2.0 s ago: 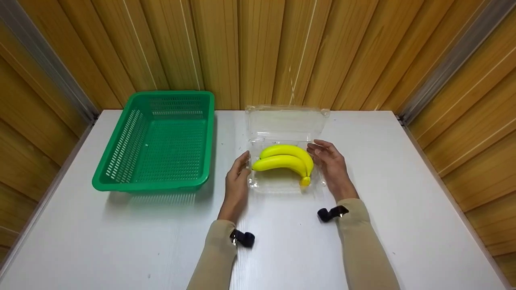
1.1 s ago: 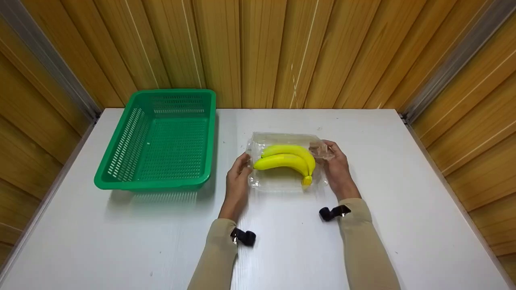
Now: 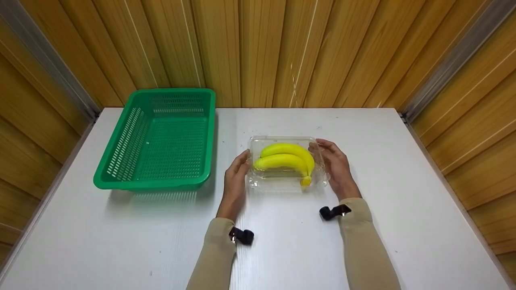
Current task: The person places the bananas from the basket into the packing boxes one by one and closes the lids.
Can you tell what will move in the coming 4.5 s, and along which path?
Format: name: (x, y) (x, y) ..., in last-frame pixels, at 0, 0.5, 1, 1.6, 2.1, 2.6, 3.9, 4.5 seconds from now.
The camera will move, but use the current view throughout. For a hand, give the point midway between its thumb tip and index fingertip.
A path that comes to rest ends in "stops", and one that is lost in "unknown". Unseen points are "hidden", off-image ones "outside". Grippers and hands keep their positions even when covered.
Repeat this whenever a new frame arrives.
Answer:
right hand: (323, 146) (323, 145) (321, 145) (325, 148) (327, 159) (324, 163) stops

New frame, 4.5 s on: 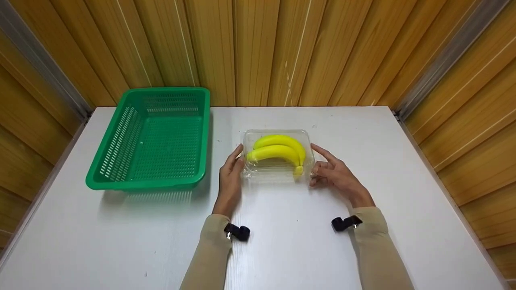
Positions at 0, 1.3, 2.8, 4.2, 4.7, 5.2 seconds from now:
left hand: (245, 153) (247, 161) stops

